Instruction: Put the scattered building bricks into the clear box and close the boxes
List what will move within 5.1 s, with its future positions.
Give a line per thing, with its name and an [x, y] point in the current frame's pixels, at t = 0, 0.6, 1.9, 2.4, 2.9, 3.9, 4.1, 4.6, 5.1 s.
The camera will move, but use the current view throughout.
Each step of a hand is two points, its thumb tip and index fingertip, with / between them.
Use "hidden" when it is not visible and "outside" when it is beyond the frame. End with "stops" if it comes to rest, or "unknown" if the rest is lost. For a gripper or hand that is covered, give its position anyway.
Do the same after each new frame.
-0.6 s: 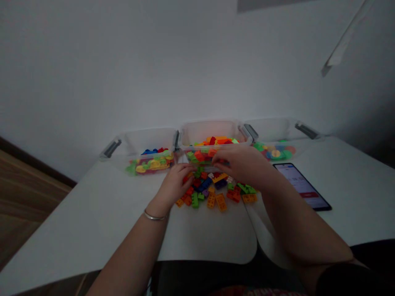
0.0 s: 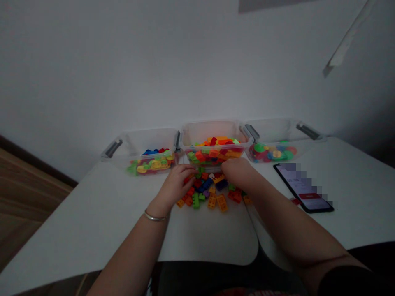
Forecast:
long yellow brick: [219, 178] [217, 179] [229, 133] [213, 140] [210, 144] stops
small red brick: hidden hidden [194, 173] [194, 173] [194, 172] [195, 169] [196, 169] [233, 132] hidden
left hand: [193, 177]/[199, 174] [194, 177]/[199, 175] [193, 176]/[196, 168] [194, 176]/[198, 168] [194, 176]/[196, 166] [196, 172]/[190, 162] [195, 172]/[191, 163] [191, 175]/[194, 167] [190, 174]/[194, 167]

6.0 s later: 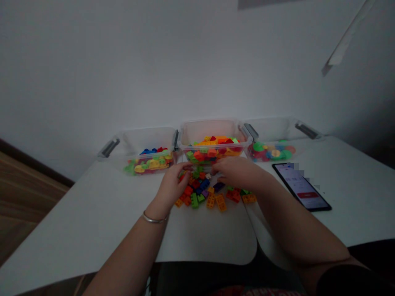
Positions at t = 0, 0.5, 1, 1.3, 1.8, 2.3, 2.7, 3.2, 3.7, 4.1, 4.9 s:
long purple brick: [219, 186] [218, 185] [216, 179] [222, 150] [224, 142] stops
white brick: [228, 180] [228, 180] [228, 180] [228, 180] [228, 180] [228, 180] [228, 180] [228, 180] [222, 181] [218, 181] [219, 144]
right hand: [219, 177]/[213, 177] [219, 179]/[215, 182] [220, 181]/[215, 178] [224, 155]/[217, 152] [227, 142]/[220, 139] [218, 152]/[217, 142] [219, 162]/[213, 165] [233, 172]/[225, 175] [224, 178]/[219, 180] [223, 181]/[218, 181] [225, 142]/[222, 140]

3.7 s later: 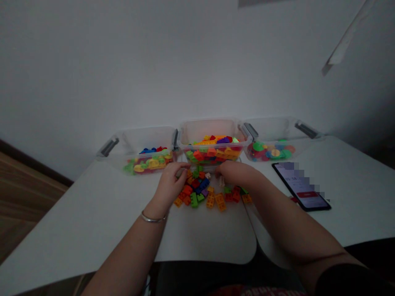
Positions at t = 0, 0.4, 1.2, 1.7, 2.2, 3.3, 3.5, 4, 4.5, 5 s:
white brick: [221, 180] [216, 181] [217, 143] [217, 148] stops
left hand: [185, 170]/[190, 167] [185, 170]/[191, 168] [184, 171]/[190, 169] [185, 171]/[191, 169] [186, 171]/[191, 169] [198, 184]/[196, 181] [197, 179]/[198, 175] [190, 174]/[194, 171] [191, 176]/[193, 170] [193, 177]/[196, 172]
right hand: [223, 177]/[218, 179] [222, 181]/[217, 180] [224, 142]/[221, 139] [220, 142]/[219, 144] [222, 142]/[220, 136] [206, 182]/[204, 180] [201, 179]/[198, 178] [202, 177]/[197, 174] [201, 175]/[196, 170] [199, 177]/[199, 173]

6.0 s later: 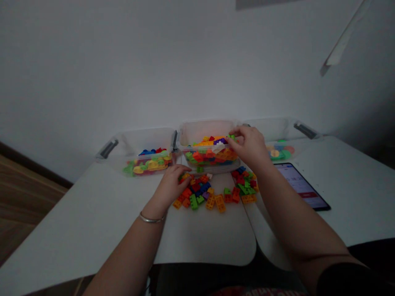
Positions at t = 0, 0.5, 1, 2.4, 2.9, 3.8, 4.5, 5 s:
small yellow brick: [186, 177] [186, 177] [189, 173] [227, 133] [229, 136] [233, 141] stops
right hand: [228, 137]/[229, 136] [231, 134]/[227, 133] [209, 157]/[204, 154] [231, 139]/[224, 133] [230, 139]/[227, 138] [211, 160]/[208, 162] [212, 175]/[207, 175] [216, 174]/[212, 177]

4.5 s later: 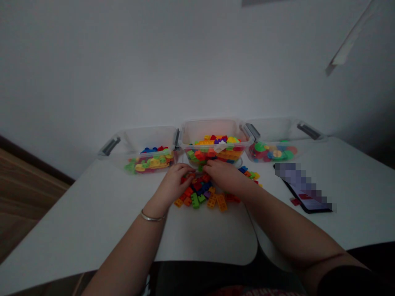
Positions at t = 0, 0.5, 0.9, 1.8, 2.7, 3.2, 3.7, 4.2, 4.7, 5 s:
small white brick: hidden hidden [212, 177] [227, 138] [227, 139] [227, 139] [227, 139] hidden hidden hidden
small orange brick: [206, 178] [206, 178] [206, 178] [206, 178] [205, 178] [205, 178] [207, 172] [227, 141] hidden hidden
right hand: [211, 175]/[206, 174] [215, 174]/[212, 177] [216, 175]/[212, 175] [228, 139]/[226, 134] [205, 177]/[200, 177] [207, 180]/[203, 181] [210, 171]/[204, 169] [227, 140]/[222, 141] [219, 146]/[220, 144] [219, 147]/[220, 143]

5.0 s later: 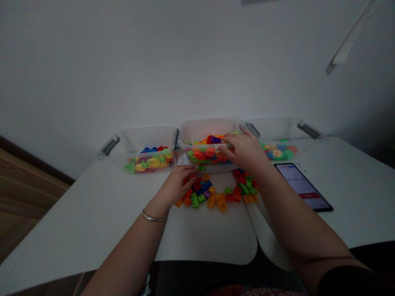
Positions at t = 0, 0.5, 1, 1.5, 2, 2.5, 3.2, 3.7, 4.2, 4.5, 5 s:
small green brick: [201, 168] [201, 168] [206, 161] [213, 153] [221, 143] [229, 141] hidden hidden hidden hidden hidden
small yellow-orange brick: [206, 178] [206, 178] [206, 178] [206, 178] [206, 178] [206, 178] [206, 178] [206, 178] [208, 171] [209, 167] [211, 160]
right hand: [220, 145]/[221, 142] [212, 155]/[202, 154] [204, 172]/[201, 169] [209, 170]/[206, 170] [219, 144]/[216, 140] [230, 135]/[228, 136] [232, 136]/[228, 138] [216, 152]/[209, 151] [210, 178]/[202, 181] [211, 176]/[204, 180] [213, 162]/[202, 155]

